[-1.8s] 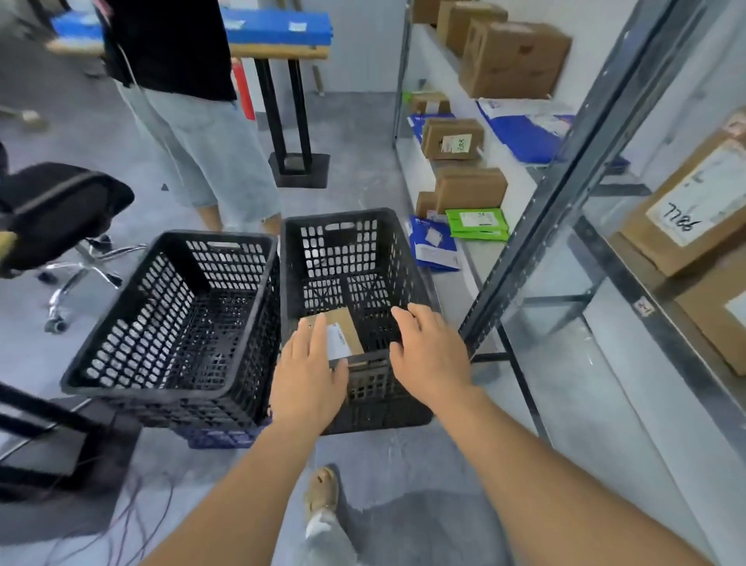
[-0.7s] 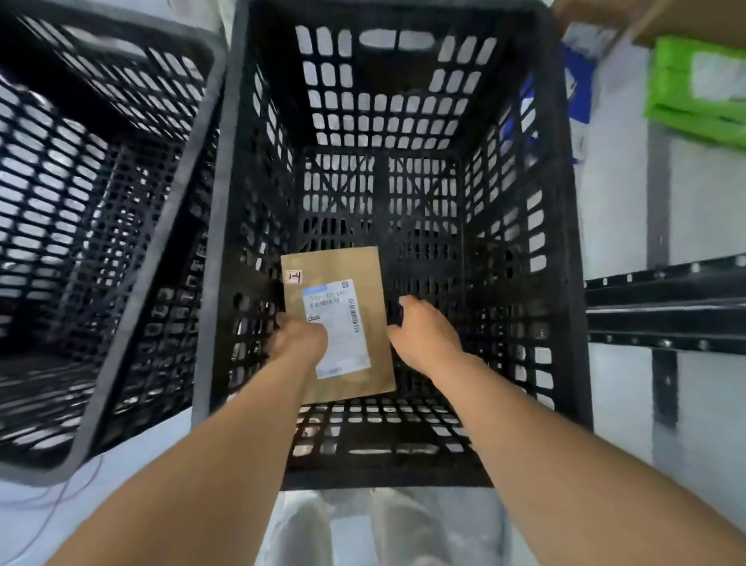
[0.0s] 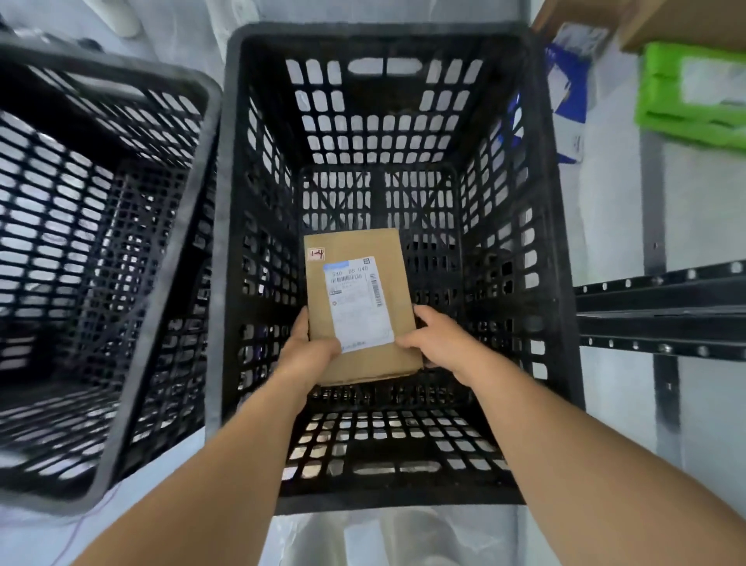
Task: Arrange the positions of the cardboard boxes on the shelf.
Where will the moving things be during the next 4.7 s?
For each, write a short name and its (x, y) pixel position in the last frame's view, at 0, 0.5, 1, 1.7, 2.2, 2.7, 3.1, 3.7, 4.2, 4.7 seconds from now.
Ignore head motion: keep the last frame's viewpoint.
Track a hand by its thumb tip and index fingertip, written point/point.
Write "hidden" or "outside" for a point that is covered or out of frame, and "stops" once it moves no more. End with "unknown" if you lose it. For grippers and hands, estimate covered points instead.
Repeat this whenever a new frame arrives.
tall cardboard box labeled 1-4: (361, 306) (396, 234) hidden hidden hidden hidden hidden hidden hidden hidden
left hand: (337, 350)/(316, 304) (312, 343)/(288, 192) unknown
right hand: (397, 339)/(397, 311) (467, 346)/(513, 202) unknown

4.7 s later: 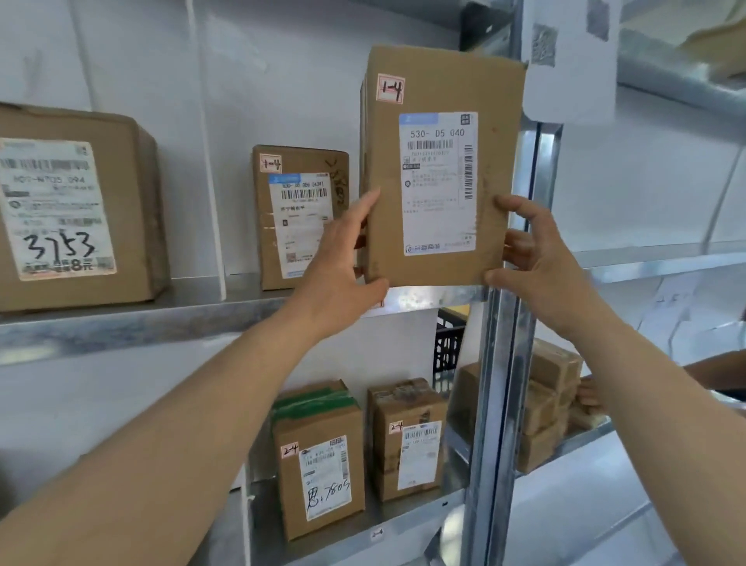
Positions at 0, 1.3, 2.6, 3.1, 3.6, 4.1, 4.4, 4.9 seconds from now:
tall cardboard box labeled 1-4: (441, 169) (423, 203) (427, 202) (418, 201) (418, 231) hidden hidden hidden
small Adidas cardboard box labeled 2-4: (408, 441) (408, 441) (408, 441) (408, 441) (408, 441) (404, 426) (403, 425) (412, 426)
left hand: (392, 278)/(382, 182) (404, 272)/(398, 192) (388, 263)/(372, 204) (402, 268)/(380, 230) (405, 448)/(386, 419) (387, 494)/(371, 469) (383, 487)/(373, 474) (336, 529)/(315, 502)
right hand: (485, 276)/(498, 203) (462, 260)/(463, 224) (467, 251)/(471, 219) (463, 264)/(454, 250) (453, 432)/(441, 424) (437, 462)/(428, 449) (440, 465)/(431, 454) (401, 507)/(397, 490)

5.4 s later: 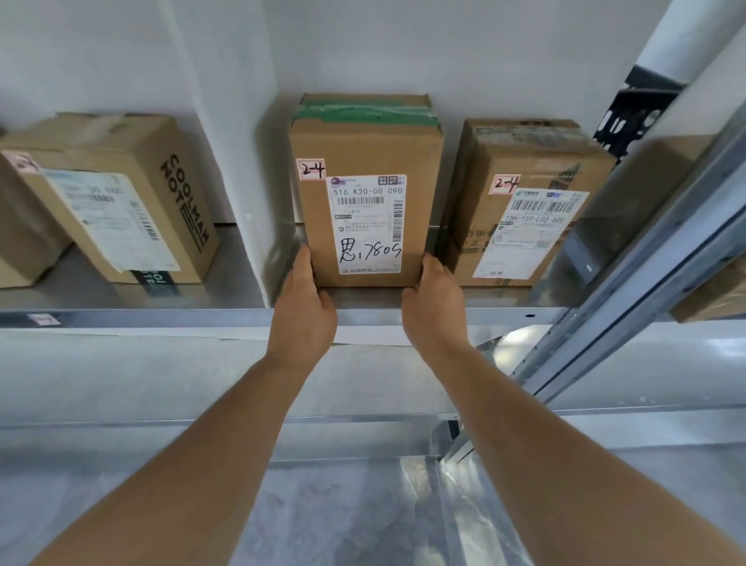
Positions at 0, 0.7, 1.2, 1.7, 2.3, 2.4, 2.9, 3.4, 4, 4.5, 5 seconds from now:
green-taped cardboard box labeled 2-4: (367, 195) (377, 217) (377, 217) (377, 217) (377, 217) (377, 217) (377, 217) (377, 217) hidden hidden hidden
Coolman cardboard box labeled 2-3: (117, 201) (117, 201) (164, 203) (201, 211) (226, 217) stops
clear-taped cardboard box labeled 2-3: (21, 239) (21, 239) (21, 239) (21, 239) (21, 239) (21, 239) outside outside stops
left hand: (315, 296)/(311, 243) (158, 341)/(136, 299) (111, 247)/(82, 202) (133, 268)/(124, 220) outside outside outside outside outside outside outside
right hand: (419, 287)/(424, 253) (261, 328)/(257, 302) (178, 254)/(185, 249) (216, 274)/(217, 253) (32, 287)/(48, 283) (16, 278)/(21, 278) (20, 283)/(28, 272) outside outside outside outside

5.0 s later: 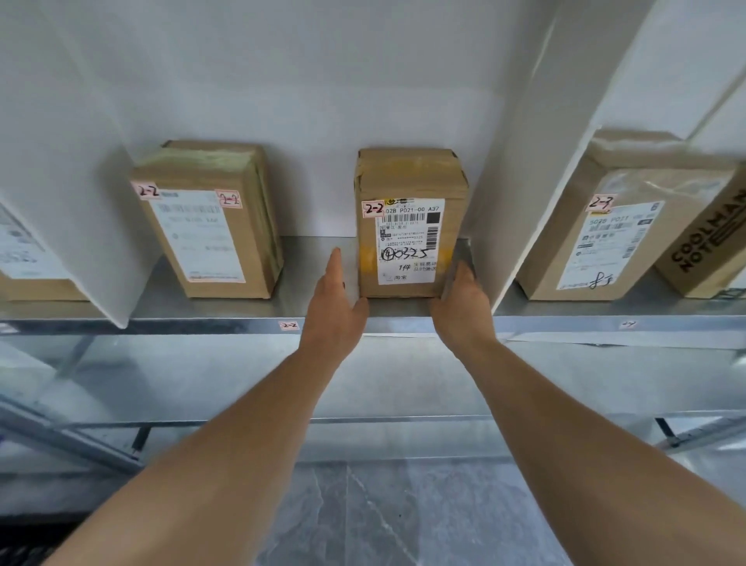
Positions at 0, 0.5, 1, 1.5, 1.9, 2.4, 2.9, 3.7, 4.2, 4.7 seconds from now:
yellow-taped cardboard box labeled 2-2: (408, 224) (435, 230) (435, 230) (435, 230) (435, 230) (435, 230) (435, 230) (435, 230) hidden hidden
cardboard box labeled 2-1, marked 0325: (29, 259) (29, 259) (29, 259) (29, 259) (29, 259) (29, 259) (6, 222) outside stops
left hand: (370, 293)/(342, 248) (188, 291)/(164, 242) (182, 291)/(178, 254) (177, 307)/(155, 260) (60, 368)/(46, 328) outside outside outside outside outside
right hand: (442, 298)/(446, 275) (292, 292)/(300, 267) (259, 286)/(263, 263) (261, 296)/(280, 268) (131, 349)/(142, 326) (35, 305)/(56, 290) (62, 281)/(78, 250) outside/(10, 311) outside outside

